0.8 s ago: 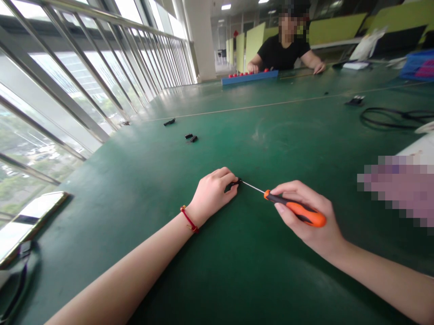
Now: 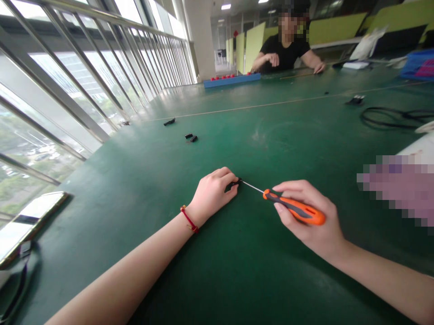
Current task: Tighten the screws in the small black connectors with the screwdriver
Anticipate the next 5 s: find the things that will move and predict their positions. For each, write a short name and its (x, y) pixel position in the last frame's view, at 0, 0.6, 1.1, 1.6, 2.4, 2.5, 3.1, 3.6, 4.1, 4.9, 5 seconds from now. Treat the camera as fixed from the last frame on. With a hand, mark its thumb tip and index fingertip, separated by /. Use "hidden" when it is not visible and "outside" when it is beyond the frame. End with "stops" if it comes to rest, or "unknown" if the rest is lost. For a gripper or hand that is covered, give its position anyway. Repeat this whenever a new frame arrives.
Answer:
right hand: (277, 205)/(277, 193) (276, 204)/(277, 190) (277, 204)/(276, 194) (279, 202)/(285, 183) (275, 203)/(279, 188) (279, 201)/(284, 184) (278, 201)/(280, 186) (276, 203)/(281, 184) (278, 202)/(282, 187) (275, 202)/(276, 192) (278, 200)/(279, 190)

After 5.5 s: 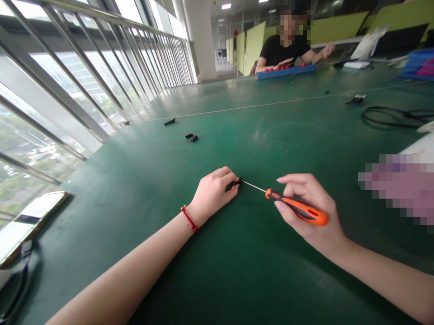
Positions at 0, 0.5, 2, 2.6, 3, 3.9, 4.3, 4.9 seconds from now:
orange and black screwdriver: (295, 205) (295, 200) (294, 206) (286, 198) (274, 204) stops
right hand: (277, 202)/(278, 189) (279, 201)/(281, 188) (276, 203)/(277, 191) (274, 200)/(272, 193) (265, 209)/(260, 199) (263, 211)/(257, 201) stops

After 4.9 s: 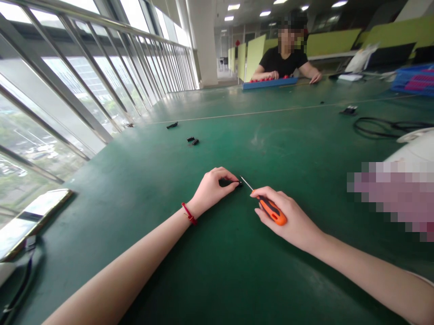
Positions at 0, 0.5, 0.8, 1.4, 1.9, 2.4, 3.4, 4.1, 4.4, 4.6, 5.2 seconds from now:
orange and black screwdriver: (267, 204) (269, 199) (267, 204) (269, 206) (268, 205) (268, 206) (267, 209) (266, 208) (266, 209) (266, 207) (276, 200)
small black connector: (238, 183) (241, 190) (237, 185) (237, 185) (237, 185) (127, 193) (95, 207) (95, 206) (95, 206) (99, 201) (240, 180)
left hand: (237, 183)/(239, 183) (243, 194)/(245, 193) (247, 210)/(249, 209) (249, 210)/(250, 208) (238, 194)/(239, 194) (130, 200)/(129, 200) (89, 210)/(85, 209) (91, 210)/(86, 210) (93, 210)/(87, 208) (105, 206)/(99, 202) (241, 184)/(243, 182)
right hand: (259, 212)/(252, 200) (258, 206)/(255, 198) (256, 213)/(254, 204) (257, 211)/(253, 208) (259, 210)/(254, 206) (258, 211)/(253, 208) (257, 214)/(252, 209) (257, 215)/(252, 210) (257, 214)/(252, 210) (257, 213)/(252, 208) (263, 203)/(262, 191)

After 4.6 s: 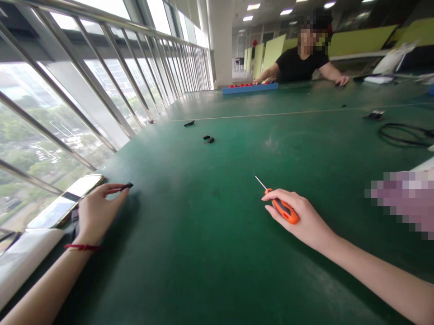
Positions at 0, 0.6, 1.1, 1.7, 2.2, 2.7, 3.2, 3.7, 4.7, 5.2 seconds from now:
orange and black screwdriver: (279, 204) (291, 197) (309, 204) (309, 200) (310, 201) (309, 203) (307, 192) (304, 203) (304, 197) (305, 197)
small black connector: (128, 186) (255, 177) stops
left hand: (133, 191)/(127, 187) (255, 181)/(257, 179) (253, 183)/(255, 183) stops
right hand: (269, 209)/(265, 204) (276, 199)/(276, 188) (289, 198)/(289, 196) (290, 197)/(290, 195) (291, 194)/(298, 182) (287, 196)/(291, 190) (291, 195)/(296, 184) (287, 198)/(291, 185) (290, 194)/(294, 186) (292, 196)/(297, 180)

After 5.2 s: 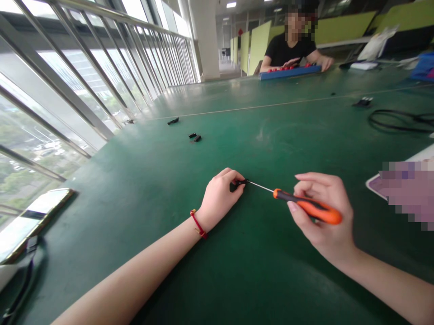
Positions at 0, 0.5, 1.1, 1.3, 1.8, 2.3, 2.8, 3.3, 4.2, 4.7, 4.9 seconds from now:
orange and black screwdriver: (304, 204) (303, 208) (301, 210) (301, 201) (300, 210) (298, 201) (299, 211) (297, 213) (299, 212) (301, 210) (304, 212)
right hand: (288, 202)/(294, 184) (285, 203)/(287, 193) (284, 207)/(287, 192) (285, 205)/(290, 191) (281, 207)/(283, 193) (283, 205)/(287, 190) (282, 207)/(282, 191) (280, 208)/(283, 190) (279, 210)/(281, 195) (282, 206)/(284, 196) (283, 204)/(287, 189)

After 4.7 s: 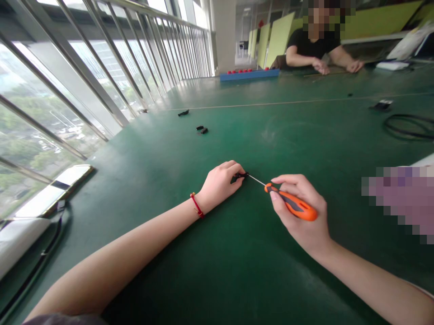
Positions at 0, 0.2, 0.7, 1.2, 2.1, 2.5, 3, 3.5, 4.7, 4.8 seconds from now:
orange and black screwdriver: (288, 200) (290, 201) (289, 198) (289, 205) (286, 205) (285, 204) (285, 207) (286, 199) (284, 209) (283, 201)
right hand: (271, 195)/(274, 186) (272, 193)/(277, 180) (273, 194)/(278, 182) (273, 198)/(274, 201) (270, 200)/(269, 201) (268, 202)/(274, 184) (268, 202)/(269, 192) (268, 201)/(274, 183) (267, 204)/(268, 194) (269, 203)/(270, 192)

